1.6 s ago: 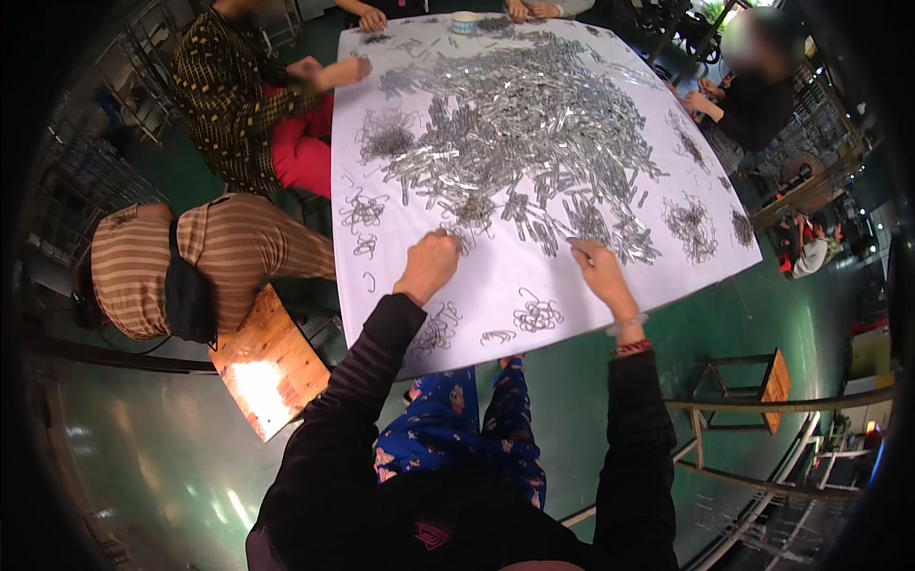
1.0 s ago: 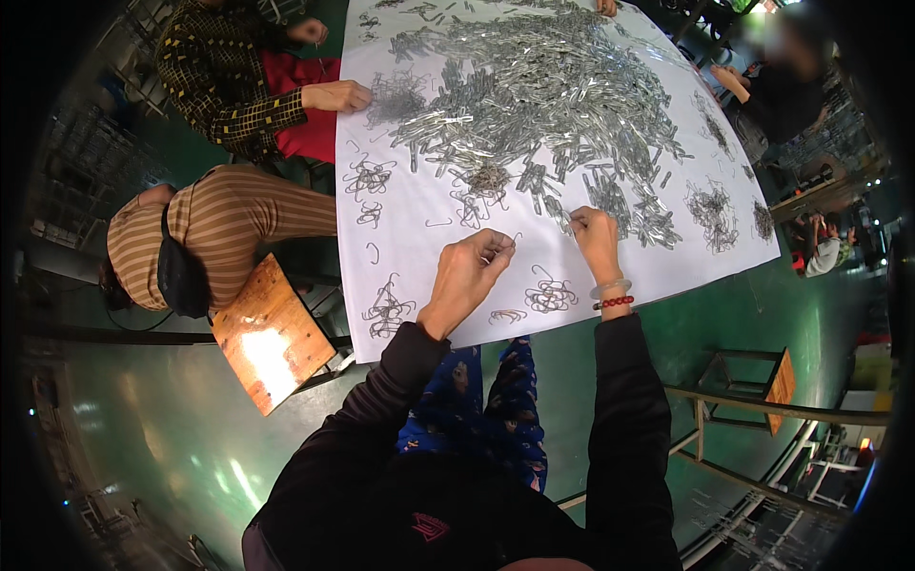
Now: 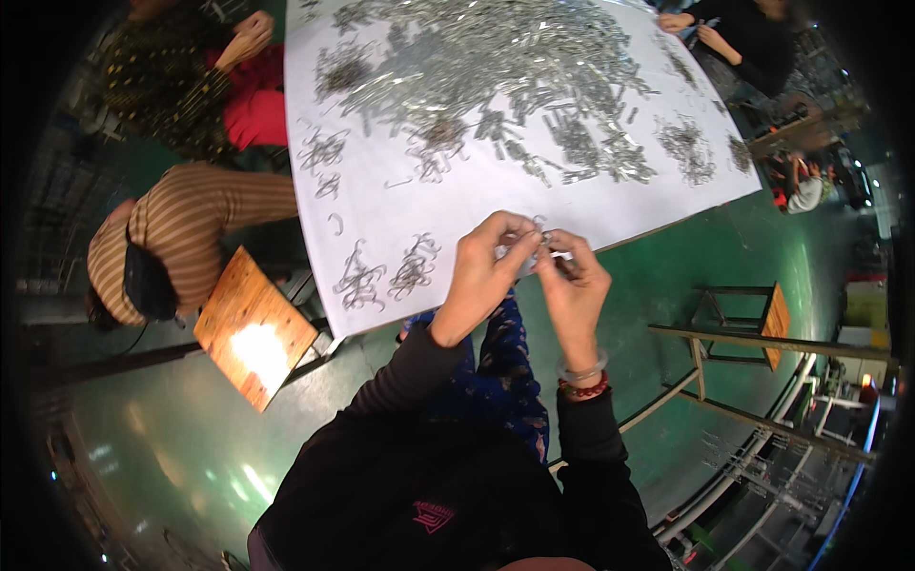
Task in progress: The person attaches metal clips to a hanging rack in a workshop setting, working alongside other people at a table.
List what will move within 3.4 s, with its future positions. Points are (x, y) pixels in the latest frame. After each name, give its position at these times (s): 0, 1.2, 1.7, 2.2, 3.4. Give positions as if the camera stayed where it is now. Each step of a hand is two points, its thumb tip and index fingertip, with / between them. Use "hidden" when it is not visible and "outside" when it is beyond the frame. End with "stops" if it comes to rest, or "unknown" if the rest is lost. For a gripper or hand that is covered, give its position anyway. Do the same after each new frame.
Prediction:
chain of metal clips and wire hooks: (542, 243) (567, 251) (577, 295) (580, 297) (601, 344)
flat silver metal clip: hidden (582, 223) (597, 283) (583, 291) hidden
wire S-hook: (539, 226) (561, 262) (558, 308) hidden hidden
left hand: (535, 237)/(531, 232) (553, 277)/(550, 271) (535, 293)/(537, 257) (397, 183)/(395, 183) (589, 338)/(592, 336)
right hand: (542, 249)/(548, 230) (570, 246)/(577, 230) (583, 291)/(594, 283) (573, 306)/(581, 292) (628, 304)/(626, 292)

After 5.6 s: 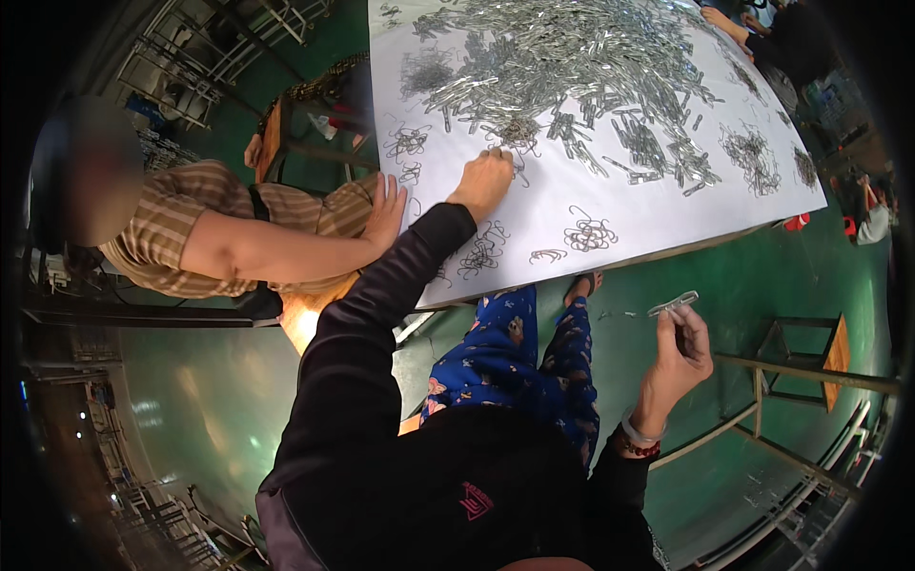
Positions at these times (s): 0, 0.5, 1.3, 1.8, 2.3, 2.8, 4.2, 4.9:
chain of metal clips and wire hooks: (650, 310) (638, 322) (653, 305) (646, 321) (637, 314) (645, 315) (637, 323) (641, 349)
flat silver metal clip: hidden hidden hidden (652, 171) (661, 210) (664, 301) (635, 325) hidden
wire S-hook: hidden hidden (654, 290) (646, 318) (639, 306) (637, 319) hidden hidden
left hand: (502, 167)/(500, 161) (521, 154)/(515, 154) (645, 306)/(648, 298) (638, 323)/(637, 315) (630, 320)/(631, 312) (622, 327)/(623, 314) (633, 317)/(636, 309) (633, 348)/(634, 344)
right hand: (666, 316)/(678, 305) (645, 320)/(659, 308) (659, 311)/(669, 296) (668, 188)/(661, 181) (667, 227)/(672, 201) (654, 314)/(670, 292) (625, 333)/(635, 322) (646, 178)/(647, 176)

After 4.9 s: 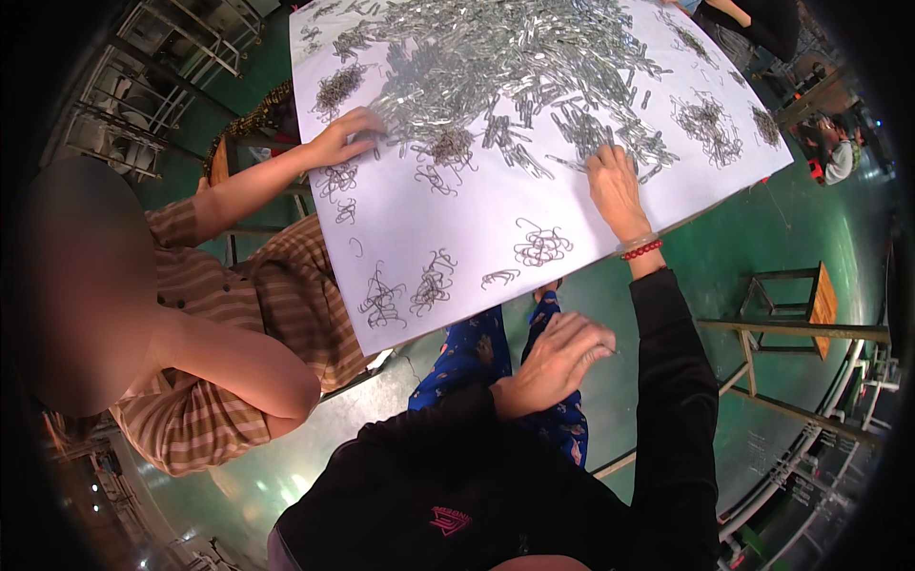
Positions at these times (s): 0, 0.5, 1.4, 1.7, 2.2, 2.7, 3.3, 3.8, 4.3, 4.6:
chain of metal clips and wire hooks: (612, 350) (603, 305) (581, 334) (595, 344) (619, 364) (616, 364) (626, 360) (628, 356) (629, 372) (624, 373)
flat silver metal clip: hidden (626, 274) (614, 319) (624, 326) (650, 347) (646, 351) (655, 349) (667, 345) (671, 354) (662, 359)
left hand: (604, 350)/(604, 346) (589, 319)/(587, 310) (487, 269)/(481, 257) (468, 248)/(459, 241) (478, 188)/(478, 182) (493, 178)/(491, 172) (515, 153)/(505, 145) (429, 265)/(422, 260) (441, 215)/(443, 209) (432, 169)/(431, 168)
right hand: (595, 172)/(596, 170) (619, 291)/(628, 278) (603, 330)/(616, 319) (612, 339)/(626, 326) (634, 358)/(651, 348) (630, 361)/(647, 351) (640, 359)/(657, 349) (653, 355)/(669, 346) (656, 364)/(672, 354) (648, 370)/(666, 359)

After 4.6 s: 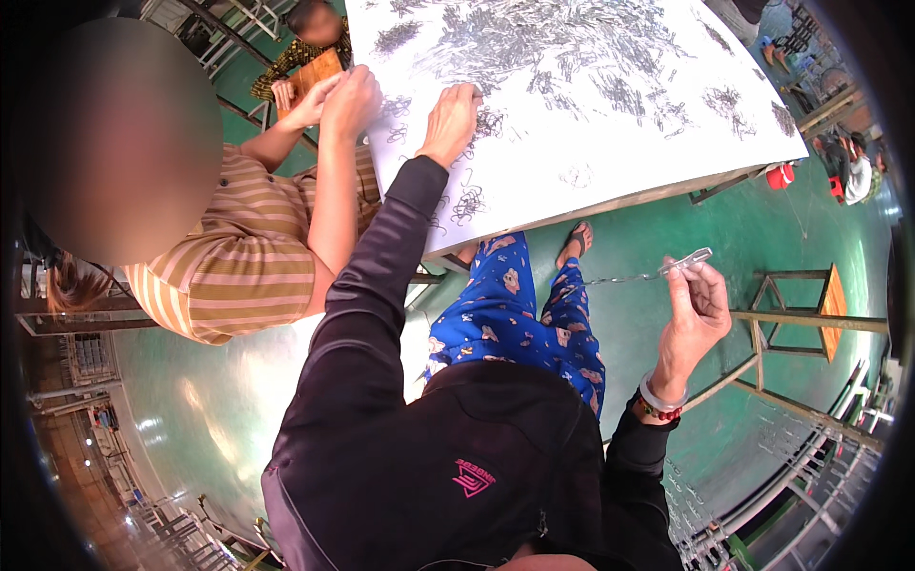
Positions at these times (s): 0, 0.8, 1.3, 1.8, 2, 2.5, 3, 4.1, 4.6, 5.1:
chain of metal clips and wire hooks: (652, 274) (637, 263) (642, 241) (639, 232) (639, 215) (644, 228) (641, 232) (625, 248) (635, 251) (631, 254)
flat silver metal clip: (686, 261) (655, 252) hidden hidden hidden hidden hidden hidden hidden hidden
flat silver metal clip: hidden hidden hidden (637, 150) (656, 189) (670, 216) (667, 224) (667, 233) (675, 235) (673, 242)
wire S-hook: hidden (668, 229) (643, 241) (640, 230) (640, 215) (640, 232) (636, 233) (629, 247) (640, 250) (634, 253)
left hand: (482, 101)/(480, 102) (661, 237)/(664, 233) (634, 238)/(637, 234) (634, 232)/(632, 226) (633, 225)/(632, 220) (628, 237)/(631, 225) (519, 138)/(513, 135) (481, 151)/(486, 142) (457, 165)/(459, 161) (451, 126)/(448, 128)
right hand: (674, 272)/(690, 261) (644, 263)/(656, 251) (657, 158)/(656, 156) (643, 151)/(643, 146) (656, 196)/(655, 188) (661, 222)/(670, 215) (656, 232)/(666, 224) (654, 242)/(667, 232) (665, 246)/(677, 234) (661, 251)/(677, 239)

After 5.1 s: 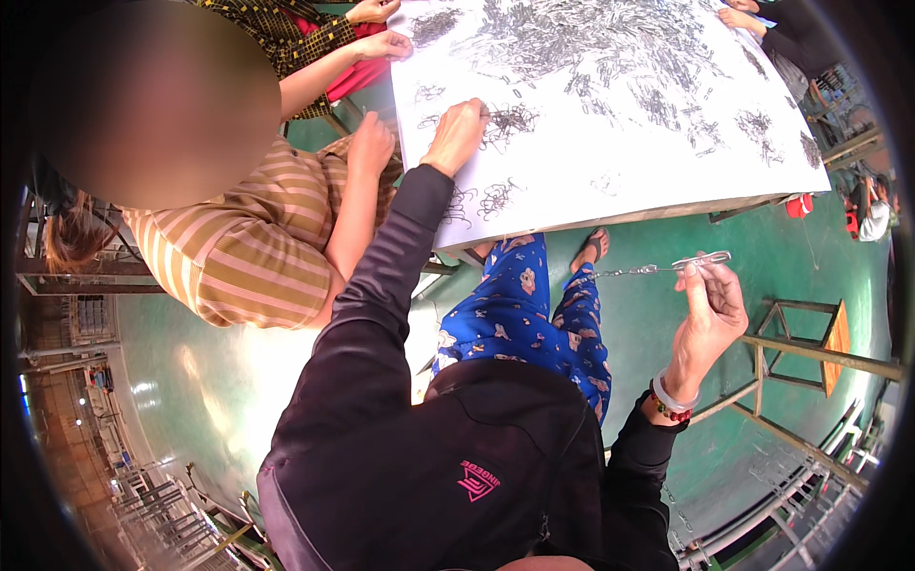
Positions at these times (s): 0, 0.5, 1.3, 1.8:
chain of metal clips and wire hooks: (661, 268) (646, 264) (688, 248) (681, 245)
flat silver metal clip: (702, 261) (675, 251) (685, 259) hidden
wire S-hook: (663, 268) (644, 265) hidden hidden
wire S-hook: hidden (621, 215) (701, 231) (683, 246)
left hand: (484, 118)/(481, 120) (638, 209)/(641, 200) (684, 238)/(687, 227) (671, 244)/(673, 238)
right hand: (690, 269)/(706, 259) (665, 261)/(682, 242) (667, 260)/(680, 243) (719, 166)/(711, 153)

